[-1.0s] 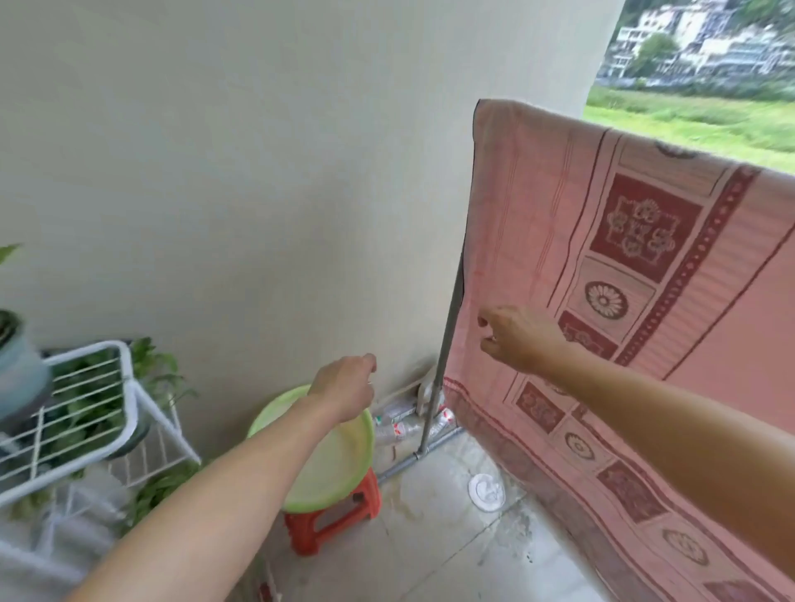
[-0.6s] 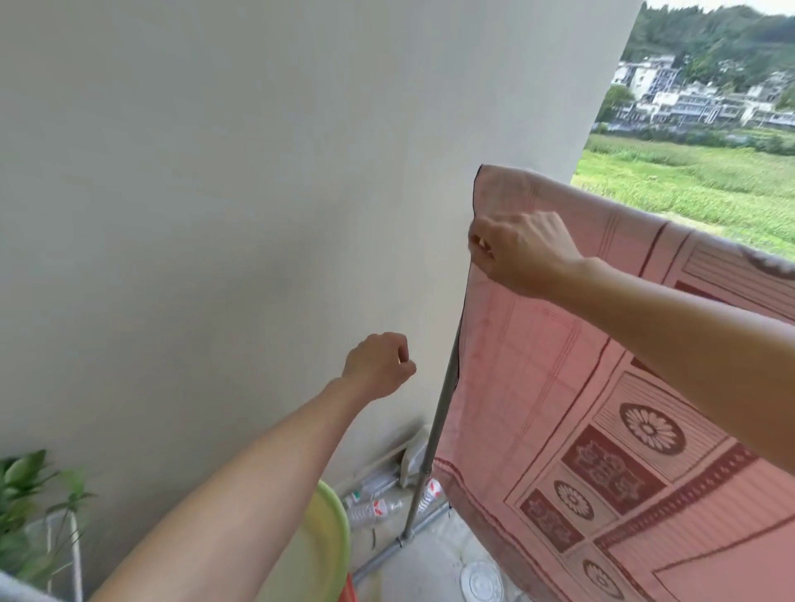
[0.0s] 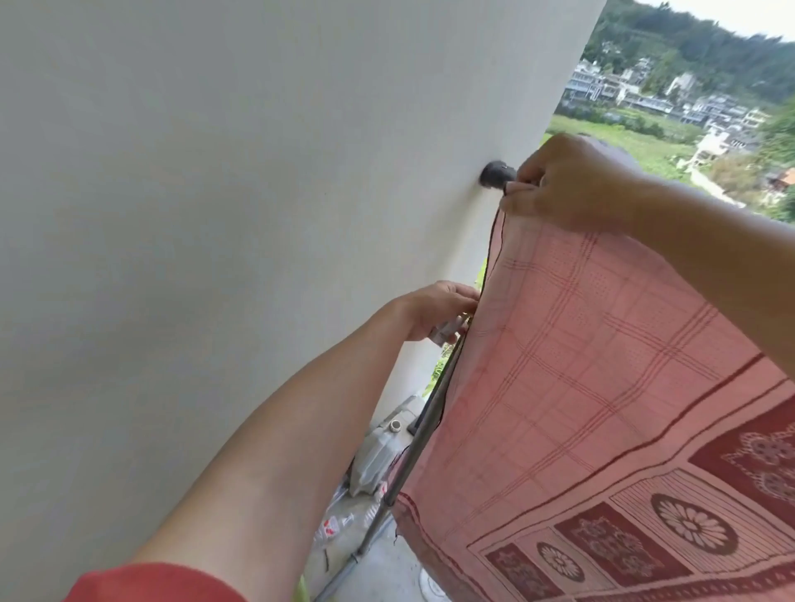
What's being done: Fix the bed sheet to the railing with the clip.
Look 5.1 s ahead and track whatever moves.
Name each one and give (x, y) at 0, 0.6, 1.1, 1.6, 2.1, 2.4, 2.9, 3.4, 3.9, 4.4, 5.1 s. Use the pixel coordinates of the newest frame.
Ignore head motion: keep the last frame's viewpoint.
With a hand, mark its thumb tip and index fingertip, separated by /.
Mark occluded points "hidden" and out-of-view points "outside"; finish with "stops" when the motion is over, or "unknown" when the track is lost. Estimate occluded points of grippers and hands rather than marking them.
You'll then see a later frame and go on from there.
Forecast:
pink patterned bed sheet: (609, 410) (612, 420) (612, 414) (597, 411) (583, 399) (579, 400) (575, 393) (571, 387) (584, 397) (613, 425) (613, 425)
gray plastic clip: hidden hidden (546, 138) (470, 181) (501, 124) (465, 170) (472, 179) (491, 194) (490, 221) stops
gray plastic clip: (445, 330) hidden hidden (424, 359) (450, 306) (451, 285) (453, 300) (440, 297) (439, 298) (384, 384) (385, 479)
left hand: (482, 310)/(491, 315) (493, 308)/(483, 304) (458, 307)/(452, 311) (463, 321)/(457, 322) (490, 262)/(485, 261) (492, 243)/(487, 252) (496, 258)/(490, 258) (480, 243)/(478, 245) (476, 242)/(475, 245) (393, 364)/(398, 356) (378, 457)/(382, 484)
right hand: (500, 192)/(529, 207) (499, 168)/(523, 182) (477, 149)/(506, 154) (435, 202)/(443, 171) (456, 123)/(464, 101) (450, 151)/(452, 144) (462, 166)/(465, 152) (475, 177)/(484, 168) (475, 206)/(486, 199) (475, 158)/(480, 140) (444, 468)/(442, 468)

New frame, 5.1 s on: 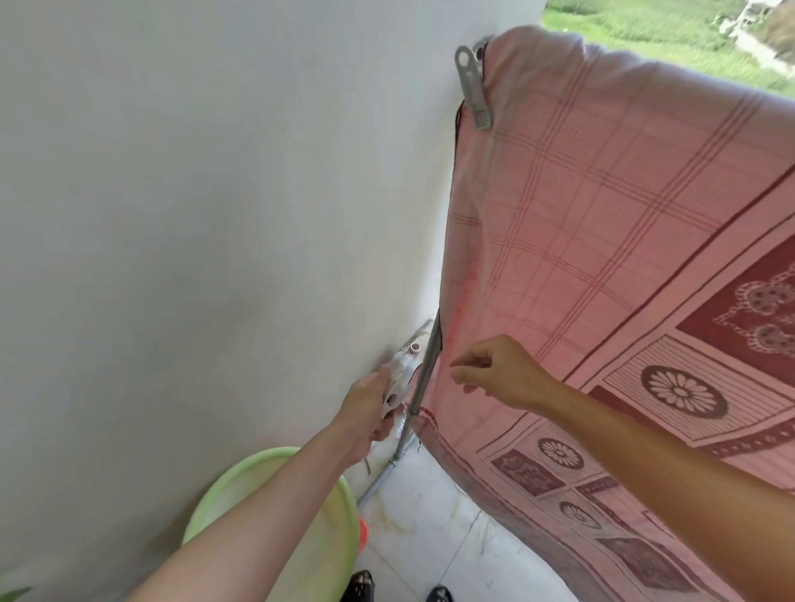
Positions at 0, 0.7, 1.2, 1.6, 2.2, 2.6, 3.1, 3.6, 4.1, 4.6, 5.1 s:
pink patterned bed sheet: (627, 310) (627, 310) (629, 288) (604, 275) (543, 294) (510, 311) (504, 319) (516, 308) (525, 311) (517, 317) (505, 329)
gray plastic clip: (396, 387) (461, 376) (493, 349) (483, 319) (418, 258) (416, 266) (414, 276) (424, 254) (424, 265) (409, 267) (414, 296)
left hand: (388, 369)/(394, 392) (430, 369)/(417, 367) (415, 305)/(405, 312) (439, 303)/(451, 302) (437, 336)/(432, 337) (439, 407)/(431, 421) (417, 321)/(427, 321) (436, 317)/(440, 316) (424, 323)/(423, 310) (421, 326)/(417, 333) (423, 323)/(419, 322)
right hand: (451, 371)/(449, 372) (469, 362)/(478, 369) (485, 356)/(499, 344) (470, 330)/(481, 311) (421, 261)/(436, 246) (419, 269)/(430, 257) (411, 281)/(418, 261) (430, 258)/(442, 236) (427, 273)/(441, 250) (402, 275)/(408, 249) (397, 282)/(402, 273)

